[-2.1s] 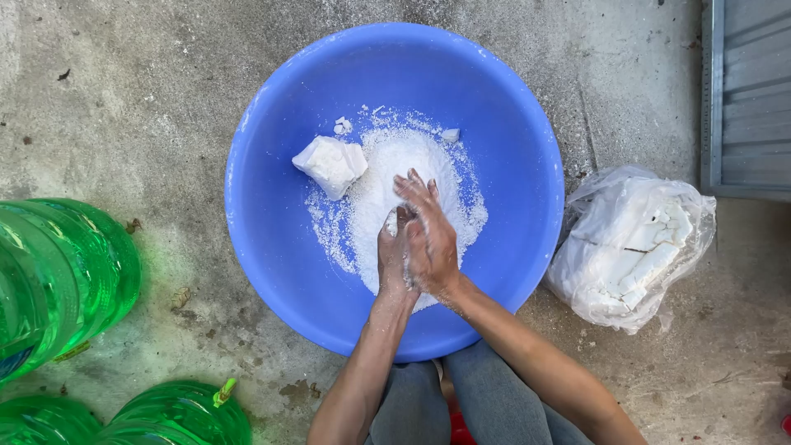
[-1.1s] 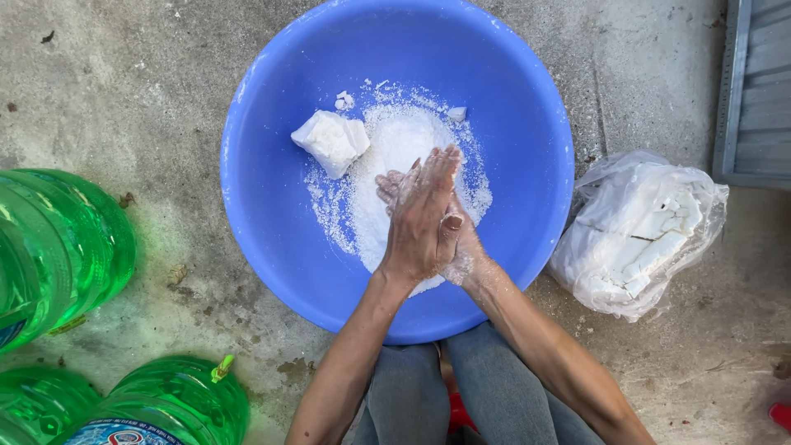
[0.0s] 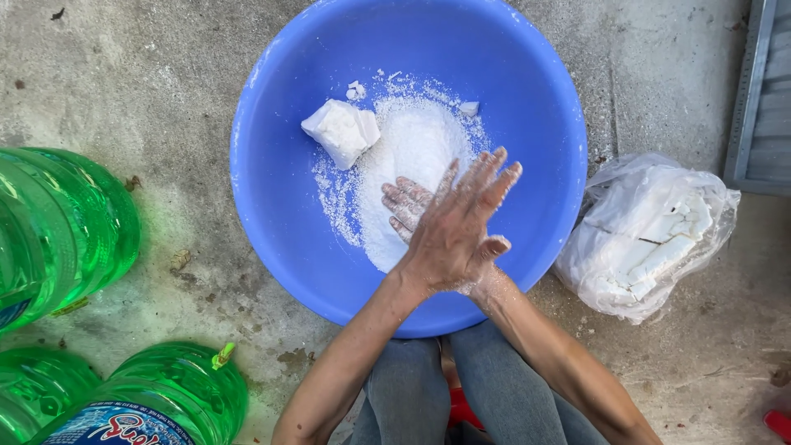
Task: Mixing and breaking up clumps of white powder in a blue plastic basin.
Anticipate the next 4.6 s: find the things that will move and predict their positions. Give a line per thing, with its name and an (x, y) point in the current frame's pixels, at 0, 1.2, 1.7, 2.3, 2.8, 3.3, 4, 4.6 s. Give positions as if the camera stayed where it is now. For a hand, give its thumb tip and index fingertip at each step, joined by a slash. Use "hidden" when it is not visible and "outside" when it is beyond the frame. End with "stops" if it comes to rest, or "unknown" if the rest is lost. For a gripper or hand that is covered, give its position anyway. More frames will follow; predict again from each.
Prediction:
left hand: (506, 248)/(513, 169) (520, 272)/(541, 191) (502, 249)/(524, 179) (514, 278)/(539, 201) (504, 253)/(528, 173) (489, 228)/(505, 151) (512, 250)/(526, 169) (478, 174)/(469, 102)
right hand: (506, 242)/(509, 179) (499, 198)/(427, 177) (466, 204)/(443, 183) (527, 243)/(528, 177) (468, 215)/(439, 190) (486, 188)/(421, 191) (514, 234)/(516, 167) (500, 188)/(438, 180)

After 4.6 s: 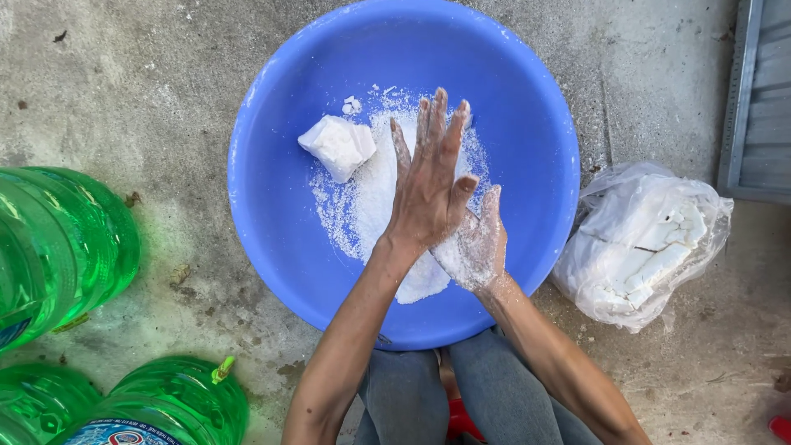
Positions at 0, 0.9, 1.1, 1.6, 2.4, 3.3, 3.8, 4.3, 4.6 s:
small white powder lump: (467, 120) (448, 133) (438, 142) hidden hidden hidden hidden hidden hidden
left hand: (474, 180)/(462, 111) (406, 147)/(409, 137) (406, 155)/(403, 140) (416, 186)/(423, 191) (433, 218)/(436, 214) (436, 230)/(443, 207) (379, 176)/(404, 175) (386, 190)/(420, 183) (386, 181)/(419, 172)
right hand: (496, 194)/(435, 188) (447, 147)/(445, 135) (423, 150)/(435, 142) (461, 167)/(433, 171) (436, 194)/(424, 196) (438, 190)/(426, 193) (435, 181)/(427, 183) (426, 192)/(412, 203) (409, 201)/(403, 192)

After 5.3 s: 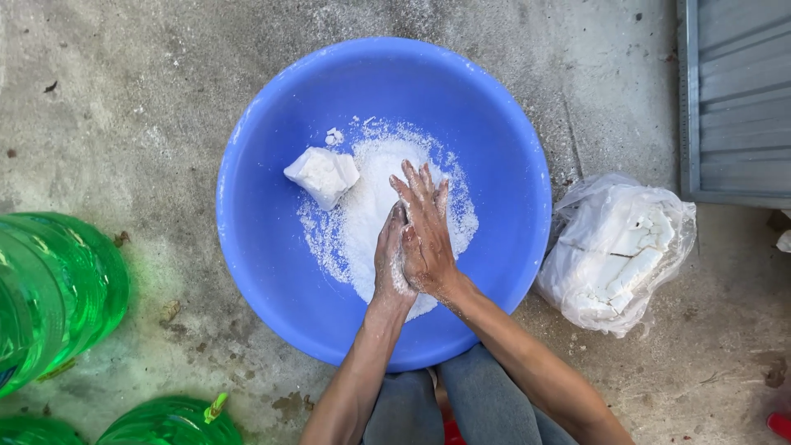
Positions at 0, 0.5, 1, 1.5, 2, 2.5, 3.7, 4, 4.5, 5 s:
left hand: (395, 215)/(412, 199) (410, 218)/(422, 214) (414, 223)/(410, 216) (418, 216)/(420, 203) (375, 229)/(376, 196) (379, 236)/(399, 200) (483, 291)/(490, 221) (471, 278)/(480, 204) (468, 277)/(480, 202) (456, 262)/(470, 190)
right hand: (407, 227)/(392, 180) (436, 189)/(401, 208) (417, 203)/(400, 203) (422, 197)/(403, 199) (426, 201)/(407, 192) (425, 203)/(411, 159) (467, 213)/(391, 191) (461, 233)/(409, 190) (463, 270)/(480, 205) (465, 197)/(415, 175)

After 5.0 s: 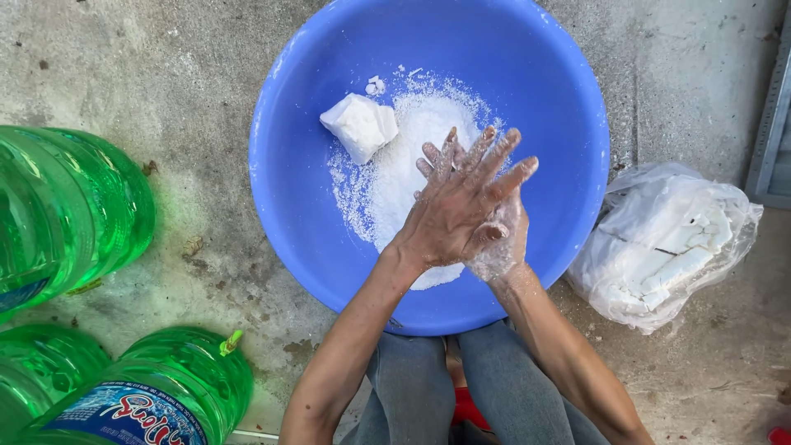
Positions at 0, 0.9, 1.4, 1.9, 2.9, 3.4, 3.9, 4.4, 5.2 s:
large white powder block: (360, 126) (360, 126) (360, 126) (360, 126) (360, 126) (360, 126) (377, 104) (403, 86) (403, 86)
left hand: (504, 242)/(530, 165) (497, 238)/(516, 172) (474, 195)/(467, 132) (430, 196)/(436, 133) (413, 153)/(398, 109) (406, 133)/(401, 103) (398, 124)/(346, 79) (355, 94)/(357, 82) (367, 252)/(372, 249)
right hand: (519, 172)/(463, 141) (494, 225)/(496, 158) (509, 193)/(456, 168) (498, 212)/(455, 157) (495, 243)/(456, 165) (515, 215)/(475, 155) (488, 166)/(497, 151) (483, 191)/(495, 165) (474, 233)/(475, 239)

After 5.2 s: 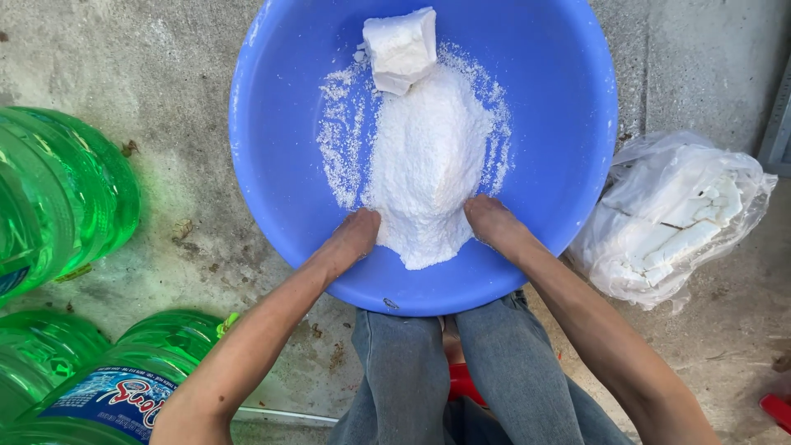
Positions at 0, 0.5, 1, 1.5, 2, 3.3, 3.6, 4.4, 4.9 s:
left hand: (365, 232)/(370, 228) (405, 168)/(426, 164) (448, 203)/(448, 140) (487, 214)/(484, 133) (532, 263)/(553, 177) (507, 210)/(518, 129) (437, 163)/(425, 88) (402, 137)/(379, 84) (437, 158)/(414, 104)
right hand: (476, 210)/(477, 216) (422, 214)/(417, 205) (487, 159)/(457, 145) (518, 155)/(458, 140) (542, 213)/(515, 149) (506, 187)/(484, 144) (537, 214)/(490, 135) (512, 232)/(461, 143) (535, 204)/(481, 123)

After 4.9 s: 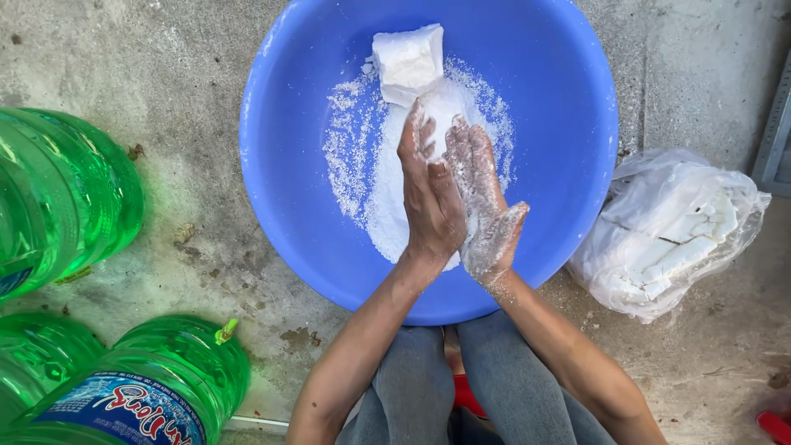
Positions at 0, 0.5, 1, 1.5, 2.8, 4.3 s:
left hand: (438, 165)/(417, 115) (445, 167)/(426, 133) (358, 85)/(366, 47) (352, 204)/(377, 179) (399, 153)/(431, 153) (534, 248)/(559, 161)
right hand: (529, 209)/(479, 135) (481, 173)/(460, 144) (482, 137)/(490, 117) (495, 199)/(481, 170) (440, 191)/(435, 173) (540, 250)/(567, 175)

